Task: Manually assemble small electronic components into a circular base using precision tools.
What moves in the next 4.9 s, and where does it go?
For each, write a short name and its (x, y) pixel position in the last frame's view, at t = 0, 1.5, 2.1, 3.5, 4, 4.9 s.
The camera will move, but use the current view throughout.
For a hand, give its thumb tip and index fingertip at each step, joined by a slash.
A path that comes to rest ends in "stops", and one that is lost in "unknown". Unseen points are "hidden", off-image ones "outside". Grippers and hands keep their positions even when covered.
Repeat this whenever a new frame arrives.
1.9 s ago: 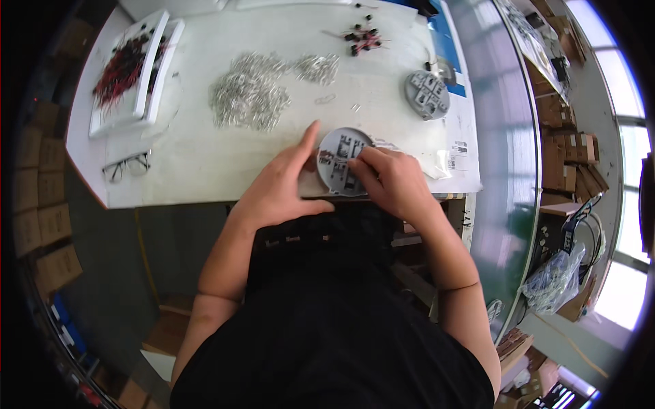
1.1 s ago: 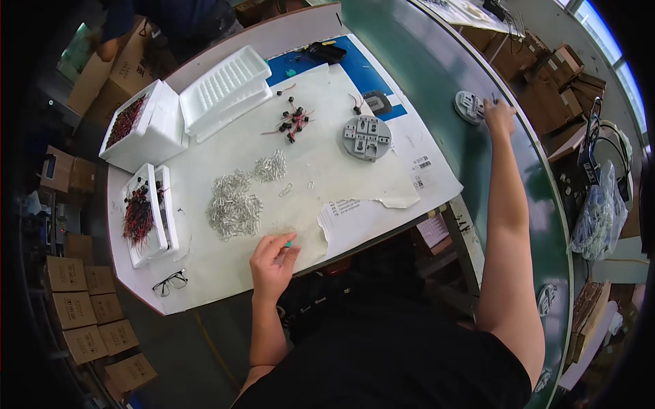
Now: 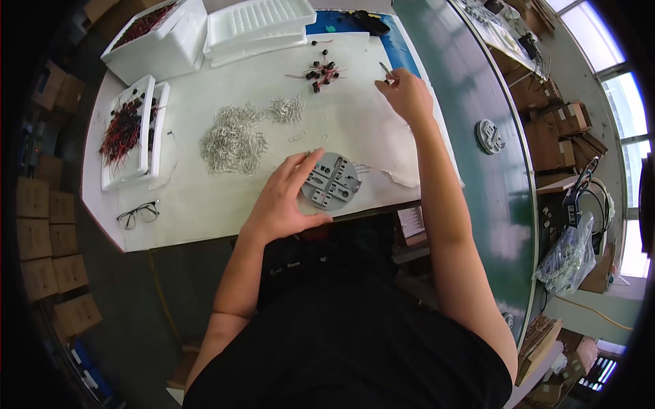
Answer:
round gray plastic base: (489, 136) (489, 136) (489, 136) (507, 156) (516, 175) (516, 175)
round gray plastic base: (330, 181) (324, 186) (321, 185) hidden (312, 187) (320, 186)
flat screwdriver: (392, 77) (335, 141) (343, 145) hidden hidden hidden
left hand: (327, 214)/(322, 152) (324, 213)/(310, 162) (317, 192)/(301, 157) unknown
right hand: (382, 87)/(387, 83) (330, 160)/(332, 147) (331, 151)/(337, 158) (482, 162)/(520, 145) (382, 93)/(388, 82) (315, 93)/(317, 91)

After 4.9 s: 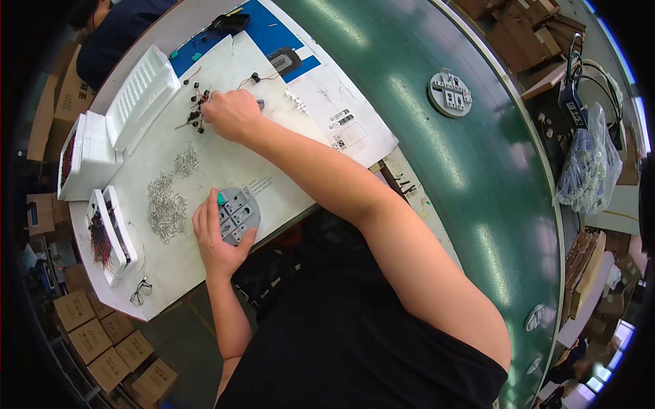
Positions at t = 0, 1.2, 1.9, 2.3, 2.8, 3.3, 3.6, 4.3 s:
round gray plastic base: (236, 216) (236, 203) (194, 215) (194, 215) (194, 215) (194, 215) (194, 215) (228, 201)
flat screwdriver: hidden (268, 56) (262, 173) (264, 190) (268, 200) (275, 201) (278, 203) (276, 188)
small green plug: (221, 198) hidden hidden (223, 181) stops
small black component with red wires: hidden hidden (227, 183) (229, 200) (242, 212) (246, 211) (251, 216) (255, 200)
left hand: (253, 227)/(213, 190) (273, 214)/(225, 174) (228, 196)/(213, 178) (225, 208)/(217, 208) (222, 216)/(238, 224) (234, 221)/(242, 226) (242, 223)/(244, 224) (259, 201)/(252, 205)
right hand: (211, 122)/(215, 117) (267, 77)/(274, 67) (233, 188)/(229, 174) (239, 206)/(235, 192) (245, 216)/(246, 207) (248, 214)/(250, 203) (253, 221)/(250, 209) (276, 188)/(270, 182)

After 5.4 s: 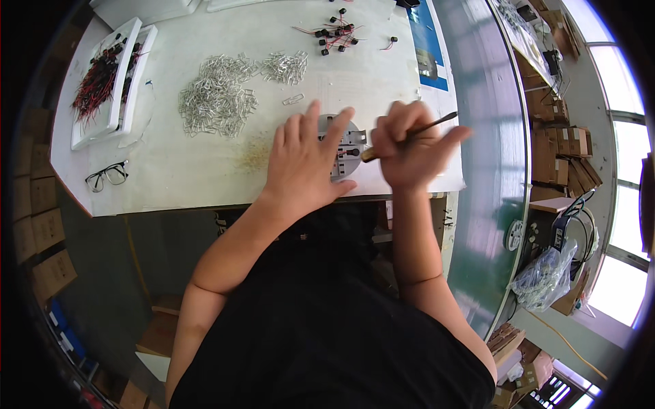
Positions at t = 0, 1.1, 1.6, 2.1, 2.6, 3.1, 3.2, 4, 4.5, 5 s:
round gray plastic base: (336, 147) (320, 148) (321, 147) (322, 148) (323, 148) (323, 148) (324, 148) (323, 148) (323, 148) (323, 158)
flat screwdriver: (406, 138) (329, 155) (325, 156) (326, 153) (328, 155) (328, 155) (328, 155) (358, 156) (361, 156) (336, 181)
left hand: (349, 164)/(348, 115) (324, 189)/(302, 113) (325, 188)/(303, 117) unknown
right hand: (441, 107)/(403, 140) (328, 151)/(349, 161) (326, 153)/(344, 163) (325, 152)/(341, 159) (329, 154)/(347, 162) (329, 154)/(347, 162) (327, 155)/(346, 161) (331, 160)/(331, 155) (336, 163)/(339, 160) (316, 183)/(325, 166)

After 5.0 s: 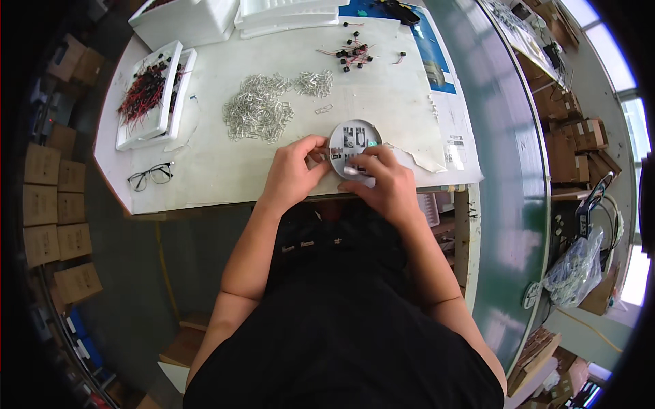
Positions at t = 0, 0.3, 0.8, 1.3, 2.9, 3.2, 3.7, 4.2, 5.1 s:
round gray plastic base: (354, 149) (361, 177) (354, 183) (367, 181) (442, 109) (521, 105) (552, 186) stops
flat screwdriver: (366, 175) (370, 265) (391, 292) (374, 225) hidden hidden hidden (391, 117) (389, 128)
left hand: (331, 167)/(329, 141) (326, 196)/(323, 177) (336, 222)/(325, 203) (322, 194)/(324, 174) (318, 157)/(324, 146) (317, 158)/(324, 148) (330, 152)/(340, 140) (257, 167)/(271, 152) (160, 122)/(174, 123)
right hand: (349, 178)/(357, 162) (351, 240)/(357, 221) (363, 262)/(375, 248) (359, 204)/(371, 179) (404, 143)/(437, 119) (491, 116)/(510, 120) (493, 102)/(497, 99) (369, 123)/(374, 102) (373, 132)/(375, 118)

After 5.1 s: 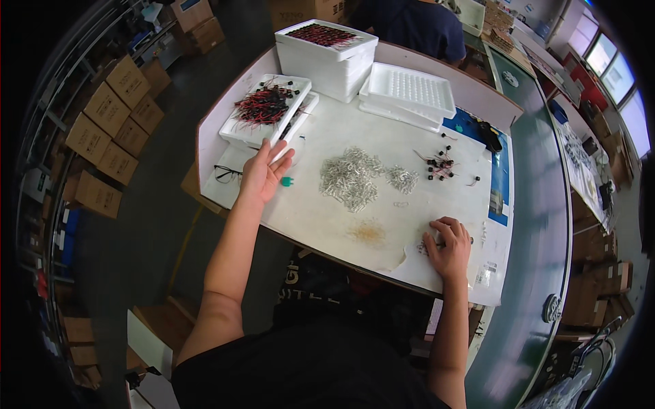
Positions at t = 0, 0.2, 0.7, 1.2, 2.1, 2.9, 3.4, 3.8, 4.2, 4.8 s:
white foam tray: (266, 110) (269, 108) (264, 98) (424, 208) (470, 201) (441, 162) (419, 84) (431, 62) (414, 88) (414, 84)
bunch of black components with red wires: (264, 105) (267, 102) (261, 91) (423, 195) hidden (457, 206) stops
stack of empty white foam trays: (407, 96) (407, 96) (407, 96) (407, 96) (407, 96) (407, 96) (417, 100) (428, 78) (409, 104) (409, 102)
left hand: (265, 138)/(275, 147) (264, 133)/(271, 141) (252, 134)/(257, 131) (342, 213)/(356, 196) (425, 214)/(419, 196) (372, 140)/(378, 125) (369, 75)/(366, 73) (386, 55)/(385, 55) (379, 77)/(367, 77) (375, 87)/(368, 87)
right hand: (428, 236)/(435, 226) (429, 236)/(435, 227) (431, 236)/(436, 228) (447, 225)/(484, 197) (495, 225)/(499, 228) (515, 189)/(514, 170) (456, 102)/(471, 99) (471, 85)/(483, 83) (426, 113)/(461, 103) (433, 103)/(456, 103)

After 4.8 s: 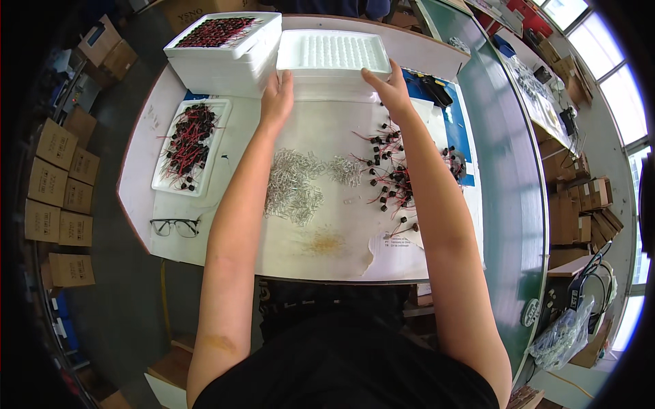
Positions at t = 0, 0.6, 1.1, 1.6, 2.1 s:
left hand: (288, 70)/(282, 71) (278, 64)/(290, 70) (291, 69)/(288, 74) (320, 92)/(311, 89) (297, 290)/(294, 296)
right hand: (360, 70)/(387, 60) (375, 64)/(379, 68) (368, 65)/(382, 67) (360, 210)/(361, 181) (392, 254)/(389, 246)

